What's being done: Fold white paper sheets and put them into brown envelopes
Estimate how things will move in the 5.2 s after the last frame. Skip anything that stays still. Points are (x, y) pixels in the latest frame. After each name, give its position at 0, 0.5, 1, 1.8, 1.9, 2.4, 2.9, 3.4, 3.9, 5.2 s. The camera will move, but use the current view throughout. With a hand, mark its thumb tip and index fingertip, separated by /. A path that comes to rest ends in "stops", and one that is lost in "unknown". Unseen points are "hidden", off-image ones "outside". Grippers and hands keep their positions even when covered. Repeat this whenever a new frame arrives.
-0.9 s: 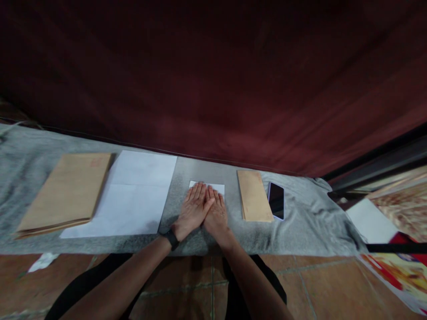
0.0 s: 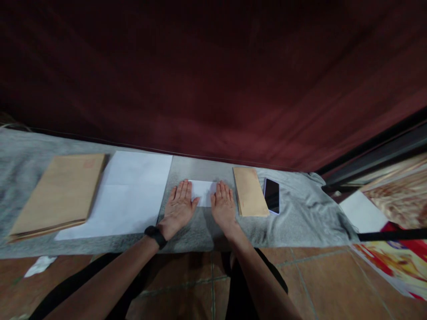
folded white paper: (203, 194) (202, 194) (203, 194) (193, 183) (196, 186) (201, 196) stops
left hand: (197, 199)/(190, 184) (194, 199)/(190, 184) (194, 198)/(189, 184) (195, 186)/(204, 189) (200, 191)/(208, 194) (208, 206)/(208, 191) (204, 208)/(208, 192) (198, 202)/(200, 188) (193, 200)/(190, 185) (201, 207)/(200, 193)
right hand: (213, 197)/(217, 185) (208, 199)/(213, 186) (219, 195)/(219, 191) (214, 192)/(210, 191) (213, 194)/(212, 191) (217, 202)/(215, 192) (200, 201)/(201, 188) (204, 202)/(207, 189) (210, 201)/(215, 188) (213, 202)/(214, 189)

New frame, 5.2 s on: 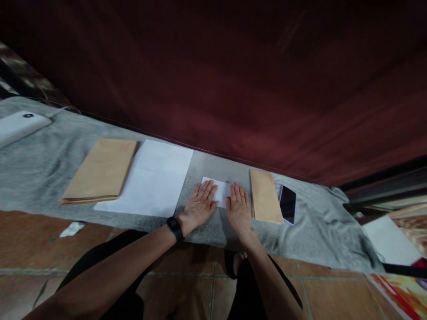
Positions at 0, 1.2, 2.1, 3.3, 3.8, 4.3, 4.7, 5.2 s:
folded white paper: (217, 193) (218, 193) (218, 193) (218, 192) (216, 192) (217, 192) (217, 191) (235, 182)
left hand: (216, 202)/(216, 188) (212, 199)/(211, 185) (220, 195)/(223, 183) (220, 199)/(218, 184) (210, 195)/(209, 181) (202, 186)/(203, 176) (205, 188)/(203, 174) (218, 187)/(214, 176)
right hand: (228, 200)/(230, 187) (230, 202)/(234, 189) (230, 202)/(233, 189) (230, 197)/(232, 185) (225, 199)/(228, 186) (215, 206)/(219, 191) (214, 207)/(219, 190) (240, 188)/(234, 183)

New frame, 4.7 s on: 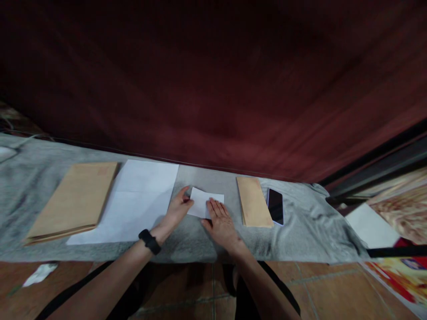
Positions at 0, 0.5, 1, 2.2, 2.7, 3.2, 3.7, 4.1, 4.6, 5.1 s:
folded white paper: (206, 204) (222, 192) (210, 200) (209, 204) stops
left hand: (193, 202)/(190, 188) (204, 200)/(201, 189) (194, 203)/(193, 186) (211, 220)/(215, 207) (213, 224)/(217, 209) (214, 224)/(218, 209) (207, 219)/(211, 203) (204, 214)/(202, 198) (205, 220)/(201, 199) (204, 212)/(202, 197)
right hand: (204, 220)/(208, 203) (226, 197)/(221, 194) (225, 203)/(226, 204) (223, 214)/(221, 209) (224, 215)/(222, 209) (224, 212)/(225, 202) (208, 212)/(207, 200) (210, 211)/(213, 197) (216, 209)/(222, 196) (218, 207)/(221, 195)

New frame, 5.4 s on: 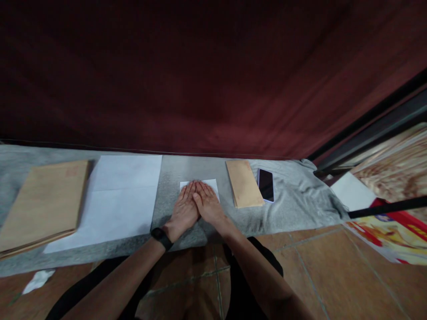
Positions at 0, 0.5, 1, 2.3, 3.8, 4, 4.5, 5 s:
left hand: (197, 202)/(201, 186) (194, 199)/(192, 184) (191, 199)/(188, 184) (195, 199)/(187, 184) (194, 204)/(192, 189) (192, 204)/(189, 189) (184, 204)/(185, 190) (184, 204)/(186, 190)
right hand: (195, 195)/(196, 183) (200, 195)/(204, 183) (202, 194)/(207, 182) (209, 196)/(212, 183) (204, 199)/(208, 185) (205, 199)/(209, 185) (209, 198)/(214, 185) (196, 204)/(194, 190)

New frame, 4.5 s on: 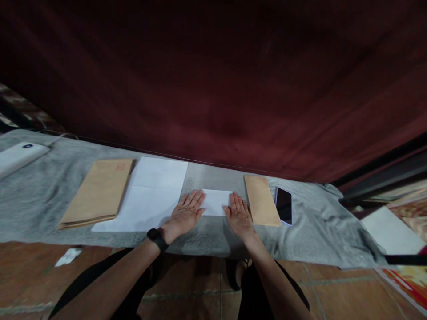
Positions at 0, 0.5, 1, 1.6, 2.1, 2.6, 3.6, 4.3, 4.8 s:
folded white paper: (216, 203) (216, 202) (217, 201) (216, 202) (217, 202) (216, 202) (224, 195) (210, 200) (210, 201)
left hand: (202, 209)/(205, 196) (202, 209)/(205, 197) (210, 217)/(213, 201) (213, 220)/(212, 201) (210, 214)/(211, 200) (204, 204)/(205, 192) (212, 201)/(212, 193) (199, 188)/(201, 181) (219, 213)/(220, 199)
right hand: (226, 208)/(232, 195) (214, 211)/(213, 198) (214, 211)/(213, 199) (226, 208)/(229, 195) (216, 206)/(217, 194) (213, 210)/(217, 196) (228, 196)/(227, 193) (222, 207)/(224, 211) (226, 208)/(226, 212)

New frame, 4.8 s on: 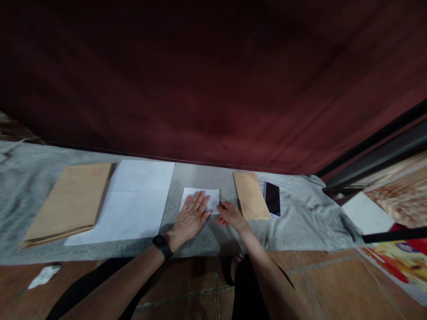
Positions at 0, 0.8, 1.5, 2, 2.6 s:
left hand: (209, 213)/(209, 199) (200, 206)/(197, 192) (196, 206)/(193, 192) (213, 226)/(218, 213) (214, 228)/(214, 210)
right hand: (216, 207)/(216, 211) (212, 205)/(214, 192) (216, 204)/(218, 192) (220, 201)/(218, 191) (211, 206)/(210, 194)

